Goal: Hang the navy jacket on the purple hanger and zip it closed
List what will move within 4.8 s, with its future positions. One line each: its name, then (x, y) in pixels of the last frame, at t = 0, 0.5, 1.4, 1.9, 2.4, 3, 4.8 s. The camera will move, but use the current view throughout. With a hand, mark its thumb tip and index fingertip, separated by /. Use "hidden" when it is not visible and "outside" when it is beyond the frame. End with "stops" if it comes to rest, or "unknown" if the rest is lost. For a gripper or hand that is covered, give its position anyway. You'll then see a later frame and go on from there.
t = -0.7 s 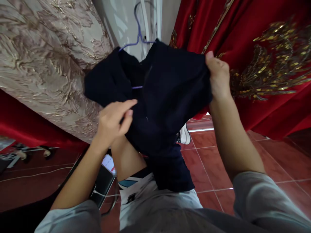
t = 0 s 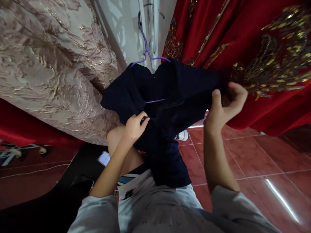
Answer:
navy jacket: (160, 113) (158, 110) (154, 112) (156, 115) (161, 128) (160, 134) (164, 106)
left hand: (148, 119)/(148, 118) (152, 131)/(153, 130) (158, 123)/(156, 123) (126, 82)/(127, 81) (132, 111)/(132, 113) unknown
right hand: (218, 93)/(226, 89) (155, 126)/(154, 132) (159, 75)/(157, 87) (152, 98)/(155, 107) (162, 120)/(162, 123) (165, 104)/(170, 107) (210, 73)/(192, 75)

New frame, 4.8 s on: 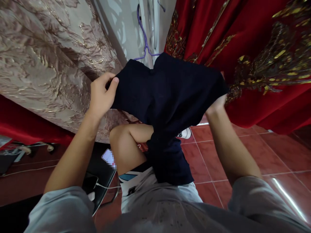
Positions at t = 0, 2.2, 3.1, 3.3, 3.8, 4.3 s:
navy jacket: (165, 104) (154, 108) (159, 108) stops
purple wire hanger: (147, 56) (159, 59) stops
left hand: (120, 76)/(120, 81) (128, 123)/(118, 117) (157, 128)/(160, 128) (158, 129)/(160, 130) (159, 130)/(160, 124) (156, 122)/(157, 120)
right hand: (214, 67)/(195, 70) (160, 123)/(161, 128) (159, 127)/(159, 128) (161, 126)/(160, 131) (160, 128)/(161, 130) (166, 93)/(163, 98)

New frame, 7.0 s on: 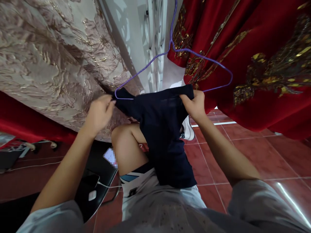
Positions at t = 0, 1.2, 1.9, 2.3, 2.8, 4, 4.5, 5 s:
navy jacket: (163, 126) (174, 105) (163, 143) (153, 139) (162, 114) (164, 109) (163, 116) (167, 121)
purple wire hanger: (171, 57) (166, 54) (120, 103) (112, 109) (154, 56) (149, 57) stops
left hand: (117, 101)/(115, 106) (129, 75)/(127, 72) (133, 114)/(129, 108) (116, 112)/(115, 111) (146, 119)/(148, 107) (165, 120)/(164, 121) (133, 75)/(131, 73) unknown

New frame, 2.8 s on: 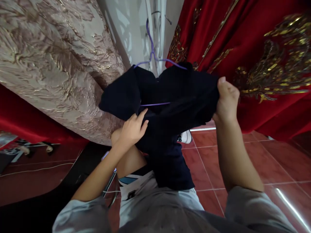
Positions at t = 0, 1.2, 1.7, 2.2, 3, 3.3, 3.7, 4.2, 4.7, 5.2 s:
navy jacket: (160, 116) (162, 112) (161, 118) (165, 123) (156, 135) (160, 132) (160, 137) (155, 132) (157, 130) (169, 117)
left hand: (146, 121)/(148, 110) (163, 122)/(162, 124) (135, 81)/(133, 80) unknown
right hand: (222, 76)/(218, 88) (168, 68)/(165, 88) (157, 99)/(158, 109) (164, 123)/(164, 126) (160, 102)/(154, 96) (178, 95)/(177, 97) (152, 102)/(146, 85) (163, 98)/(169, 104) (169, 101)/(177, 107) unknown

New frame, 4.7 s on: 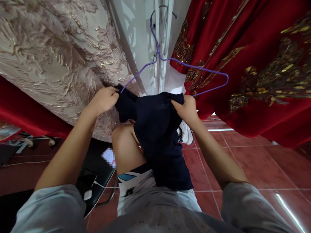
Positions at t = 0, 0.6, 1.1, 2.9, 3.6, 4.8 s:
navy jacket: (158, 129) (170, 117) (171, 109) (162, 111) (162, 111) (167, 125)
purple wire hanger: (160, 63) (154, 62) (157, 62) (171, 65) stops
left hand: (118, 95)/(117, 100) (123, 73)/(126, 68) (130, 76)/(130, 79) (133, 122)/(135, 117) (159, 127)/(159, 129) (134, 111)/(138, 118)

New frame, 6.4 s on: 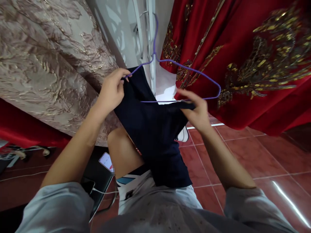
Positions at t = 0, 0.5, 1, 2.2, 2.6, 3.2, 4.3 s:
navy jacket: (155, 129) (166, 116) (166, 104) (146, 142) (152, 103) (154, 111) (150, 111)
purple wire hanger: (155, 66) (152, 65) (156, 65) (109, 113) (128, 42) (143, 67) (143, 67)
left hand: (130, 82)/(130, 79) (126, 78)/(119, 71) (120, 85)/(124, 81) (109, 115)/(110, 116) (118, 100)/(122, 87) (144, 125)/(137, 120) (156, 121)/(155, 123)
right hand: (179, 107)/(178, 94) (204, 84)/(199, 91) (219, 67)/(203, 75) (165, 113)/(164, 119) (199, 37)/(202, 56) (163, 126)/(163, 130) (149, 81)/(151, 93)

